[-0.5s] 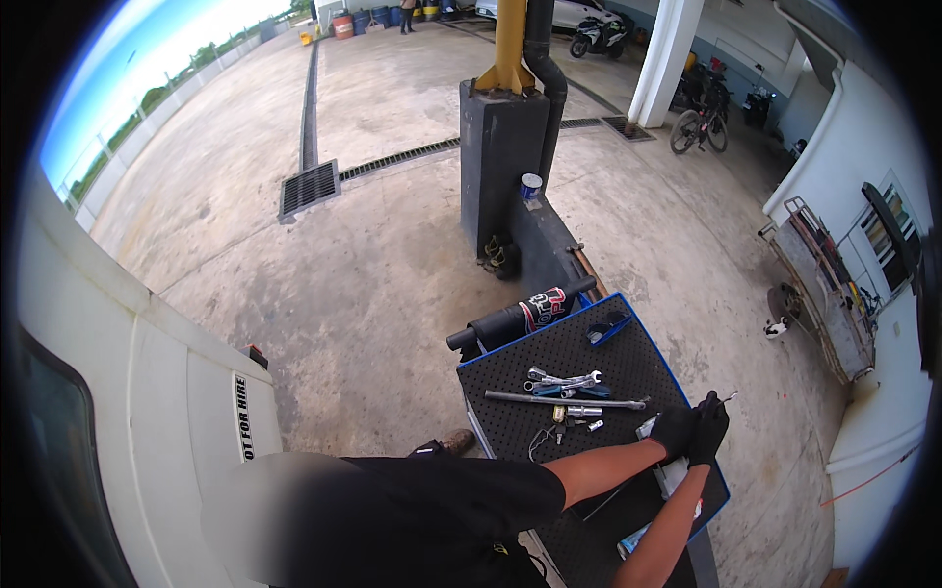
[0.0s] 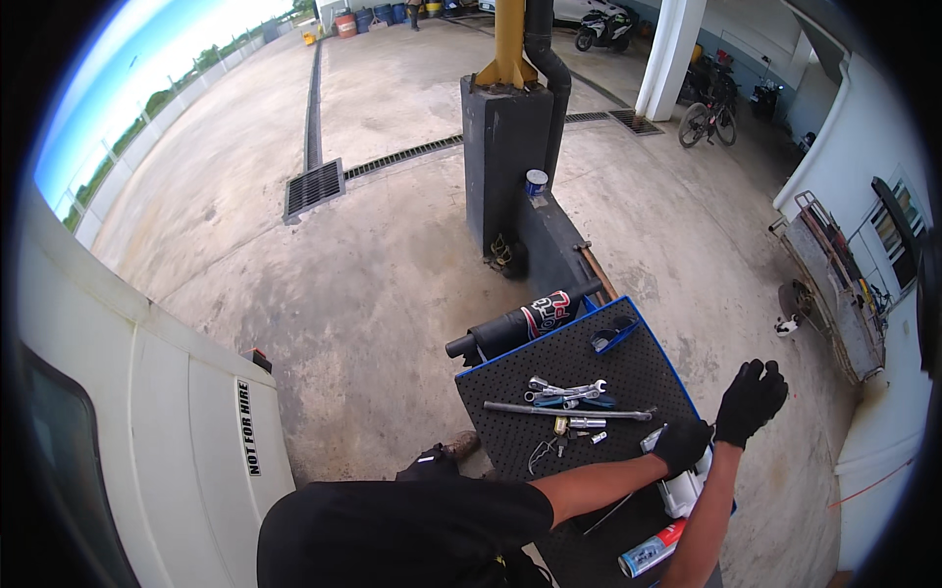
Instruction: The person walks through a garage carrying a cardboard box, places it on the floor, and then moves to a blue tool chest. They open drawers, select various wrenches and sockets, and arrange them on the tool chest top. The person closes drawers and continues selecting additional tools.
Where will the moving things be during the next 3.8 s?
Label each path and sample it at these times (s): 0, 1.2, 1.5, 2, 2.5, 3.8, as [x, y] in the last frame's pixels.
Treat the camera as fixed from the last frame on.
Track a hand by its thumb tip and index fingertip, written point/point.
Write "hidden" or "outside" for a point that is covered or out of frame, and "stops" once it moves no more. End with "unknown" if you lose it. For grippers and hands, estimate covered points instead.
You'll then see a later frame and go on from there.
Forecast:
silver combination wrench: hidden [718, 412] [718, 408] [717, 418] [654, 381] [568, 416]
left hand: [706, 438]/[703, 438] [699, 441]/[696, 437] [698, 445]/[696, 436] [690, 444]/[685, 441] [625, 395]/[619, 398] [528, 421]/[529, 412]
right hand: [750, 372]/[755, 376] [710, 405]/[702, 419] [708, 409]/[698, 427] [711, 415]/[699, 422] [696, 428]/[696, 430] [674, 446]/[684, 444]

